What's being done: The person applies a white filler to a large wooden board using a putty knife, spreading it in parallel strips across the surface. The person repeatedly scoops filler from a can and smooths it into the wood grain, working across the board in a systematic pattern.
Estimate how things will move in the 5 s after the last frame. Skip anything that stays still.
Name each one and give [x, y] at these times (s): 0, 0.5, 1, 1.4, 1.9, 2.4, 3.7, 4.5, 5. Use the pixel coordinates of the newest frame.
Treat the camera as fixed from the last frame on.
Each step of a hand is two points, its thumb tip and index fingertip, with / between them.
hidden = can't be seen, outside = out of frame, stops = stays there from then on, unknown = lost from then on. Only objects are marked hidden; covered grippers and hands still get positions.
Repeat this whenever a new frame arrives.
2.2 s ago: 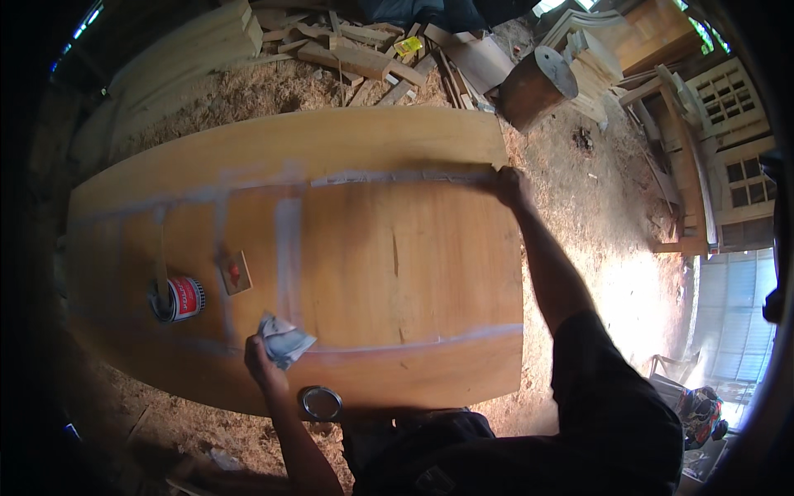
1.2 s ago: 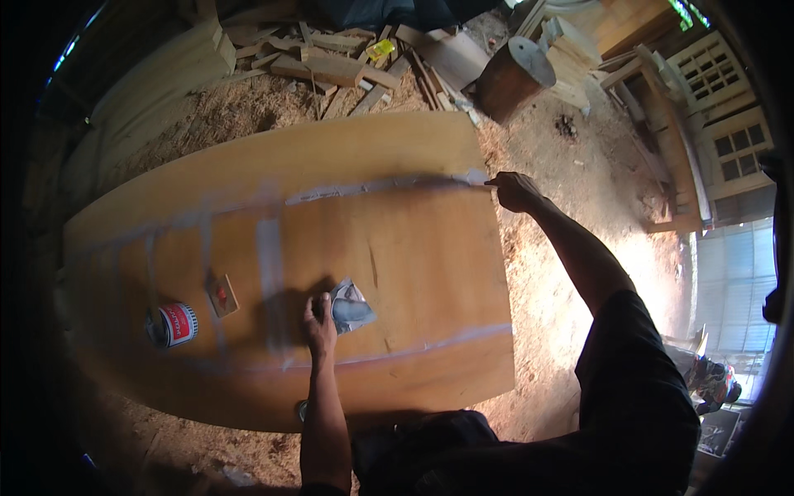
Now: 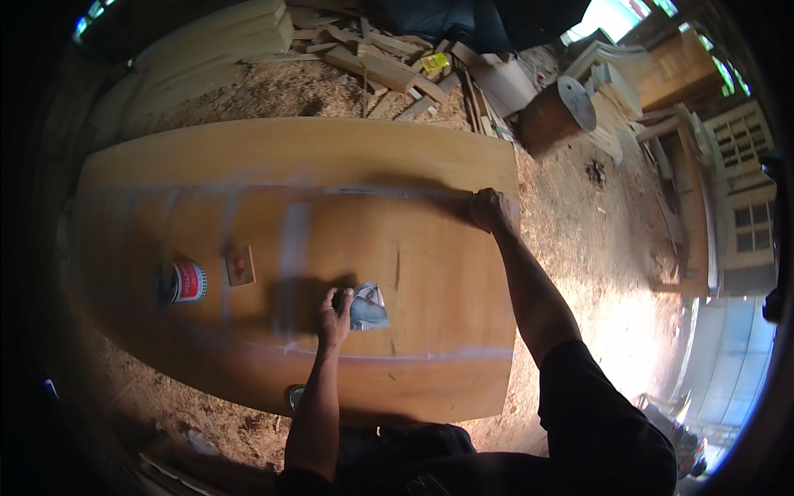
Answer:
flat metal putty scraper: [473, 208] [346, 191] [337, 208] [330, 176] [456, 223] [451, 227] [436, 226] [411, 279] [416, 261]
left hand: [349, 291]/[348, 297] [358, 291]/[357, 297] [363, 289]/[361, 295] [364, 288]/[363, 292] [358, 288]/[356, 292] [347, 286]/[347, 293] [345, 288]/[344, 293] [340, 285]/[338, 298] [339, 286]/[337, 304]
right hand: [470, 197]/[477, 203] [337, 188]/[351, 186] [348, 213]/[335, 198] [340, 175]/[326, 181] [475, 225]/[451, 220] [470, 234]/[445, 234] [451, 237]/[431, 227] [433, 291]/[402, 293] [444, 273]/[410, 272]

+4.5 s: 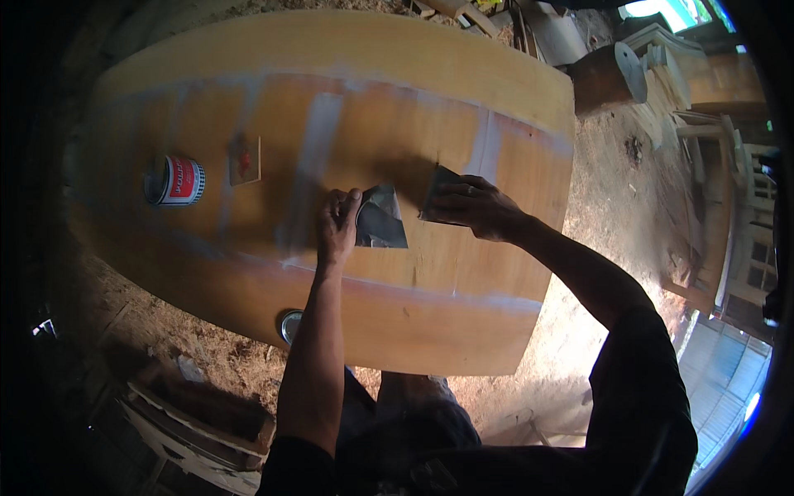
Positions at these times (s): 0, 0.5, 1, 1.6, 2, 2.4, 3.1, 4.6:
flat metal putty scraper: [380, 219] [383, 219] [357, 234] [305, 316] [312, 326] [306, 343] [332, 346] [346, 340]
flat metal putty scraper: [444, 197] [452, 179] [434, 218] [421, 198] [397, 232] [432, 153] [435, 270] [397, 307]
left hand: [359, 193]/[354, 209] [359, 192]/[353, 215] [324, 210]/[331, 226] [269, 306]/[287, 304] [270, 320]/[288, 301] [264, 338]/[287, 316] [297, 343]/[319, 322] [313, 333]/[335, 316]
right hand: [467, 216]/[432, 212] [482, 199]/[444, 189] [452, 221]/[434, 207] [442, 208]/[414, 208] [419, 253]/[391, 253] [440, 176]/[421, 161] [443, 282]/[428, 263] [417, 322]/[394, 305]

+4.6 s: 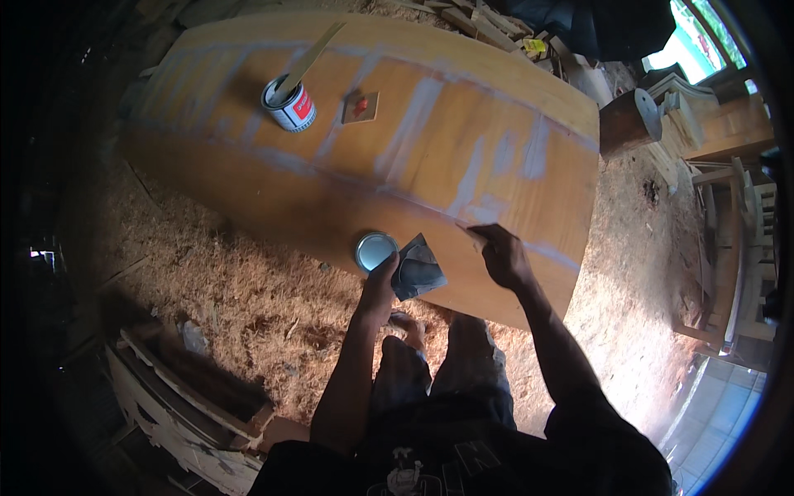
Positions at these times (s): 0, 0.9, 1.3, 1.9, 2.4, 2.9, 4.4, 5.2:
flat metal putty scraper: [418, 269] [439, 256] [437, 257] [436, 253] [438, 256] [442, 256] [443, 259] [442, 243]
flat metal putty scraper: [474, 233] [526, 223] [519, 219] [528, 186] [553, 114] [526, 158] [568, 200] [532, 133]
left hand: [393, 252]/[409, 251] [420, 240]/[417, 246] [418, 243]/[416, 252] [416, 239]/[414, 250] [419, 241]/[417, 252] [424, 244]/[421, 254] [424, 246]/[422, 257] [424, 236]/[413, 245]
right hand: [489, 249]/[472, 231] [533, 238]/[519, 231] [534, 237]/[519, 235] [542, 204]/[525, 196] [556, 122]/[547, 114] [528, 161]/[524, 160] [570, 199]/[560, 191] [545, 136]/[531, 129]

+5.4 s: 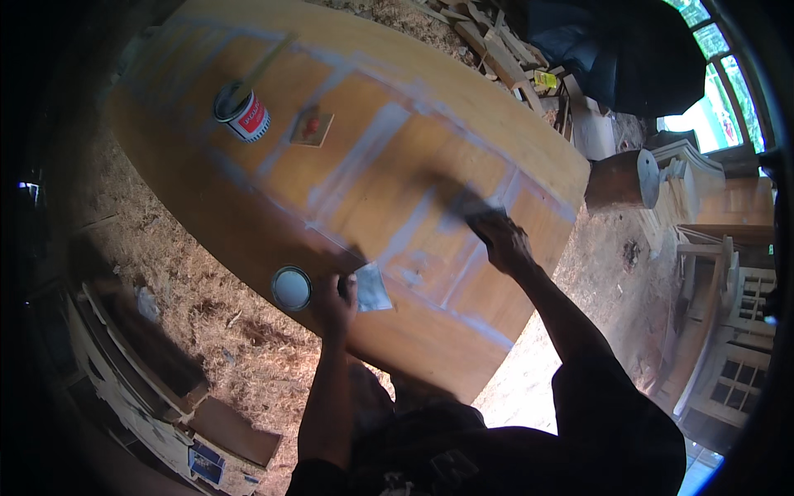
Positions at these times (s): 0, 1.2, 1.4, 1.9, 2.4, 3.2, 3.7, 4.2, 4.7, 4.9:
flat metal putty scraper: [371, 289] [365, 283] [360, 281] [365, 285] [372, 285] [352, 292] [334, 318] [296, 317] [348, 316] [364, 317]
flat metal putty scraper: [480, 221] [560, 274] [560, 333] [479, 367] [487, 338] [623, 291] [594, 253] [570, 279] [587, 275] [563, 287]
left hand: [353, 278]/[342, 283] [346, 271]/[337, 276] [343, 268]/[332, 274] [350, 279]/[336, 271] [352, 274]/[340, 271] [331, 295]/[317, 287] [323, 324]/[312, 328] [303, 321]/[278, 317] [338, 326]/[330, 332] [349, 326]/[342, 331]
right hand: [495, 229]/[481, 216] [576, 275]/[565, 261] [577, 333]/[567, 317] [480, 375]/[474, 360] [501, 350]/[483, 344] [633, 298]/[626, 282] [614, 246]/[592, 244] [588, 272]/[567, 270] [608, 266]/[586, 262] [587, 269]/[562, 274]

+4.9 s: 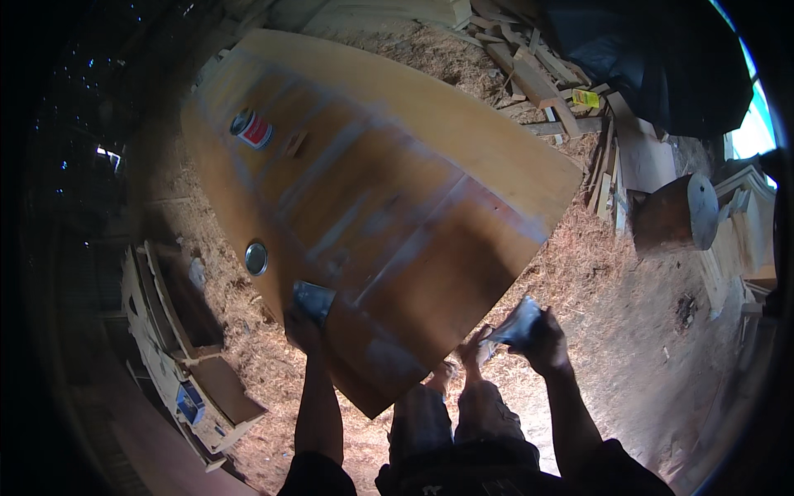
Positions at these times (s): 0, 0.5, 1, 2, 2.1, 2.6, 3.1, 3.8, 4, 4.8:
flat metal putty scraper: [313, 303] [323, 302] [332, 308] [243, 374] [217, 377] [167, 380] [178, 370] [231, 386] [219, 354] [272, 382]
flat metal putty scraper: [519, 325] [486, 328] [448, 339] [190, 385] [171, 392] [156, 387] [219, 400] [255, 397] [313, 418] [425, 386]
left hand: [291, 303]/[293, 309] [306, 304]/[306, 312] [314, 311]/[316, 318] [226, 368]/[238, 355] [201, 371]/[215, 358] [153, 378]/[168, 361] [170, 376]/[177, 359] [227, 396]/[234, 381] [208, 357]/[218, 339] [241, 375]/[257, 360]
right hand: [556, 308]/[524, 309] [519, 311]/[490, 311] [481, 325]/[455, 319] [204, 412]/[195, 389] [192, 422]/[174, 407] [175, 415]/[155, 407] [215, 402]/[219, 387] [271, 401]/[270, 386] [341, 436]/[331, 416] [432, 386]/[431, 373]

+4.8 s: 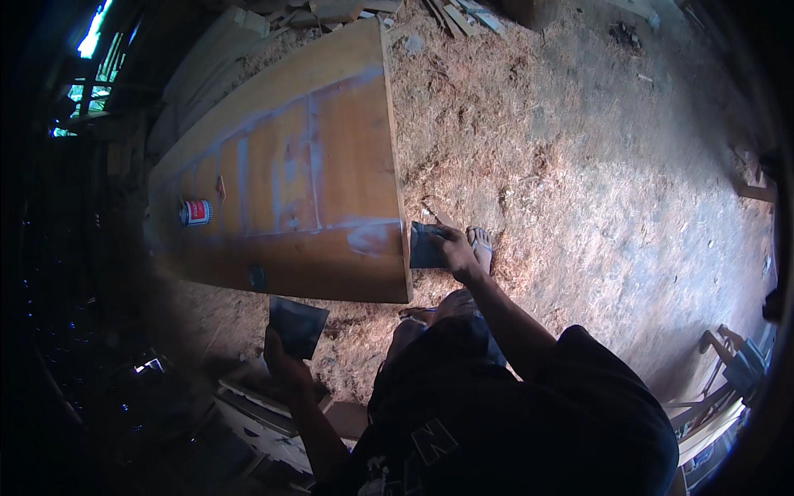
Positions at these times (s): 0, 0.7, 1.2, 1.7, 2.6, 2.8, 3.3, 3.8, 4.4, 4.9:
flat metal putty scraper: [296, 326] [293, 343] [290, 340] [303, 306] [365, 133] [334, 119] [324, 129] [316, 132] [372, 37] [368, 117]
flat metal putty scraper: [428, 246] [396, 234] [405, 217] [457, 232] [395, 96] [442, 112] [389, 51] [399, 35] [401, 46] [418, 46]
left hand: [266, 333]/[276, 318] [266, 349]/[275, 336] [265, 343]/[269, 334] [271, 311]/[282, 298] [323, 135]/[349, 115] [285, 122]/[301, 99] [280, 131]/[299, 107] [275, 133]/[292, 116] [374, 47]/[365, 41] [367, 122]/[359, 117]
right hand: [431, 239]/[424, 233] [403, 240]/[401, 233] [415, 229]/[405, 217] [462, 229]/[457, 223] [416, 127]/[390, 98] [442, 104]/[433, 109] [399, 64]/[399, 60] [419, 28]/[408, 37] [411, 28]/[403, 41] [427, 33]/[421, 42]

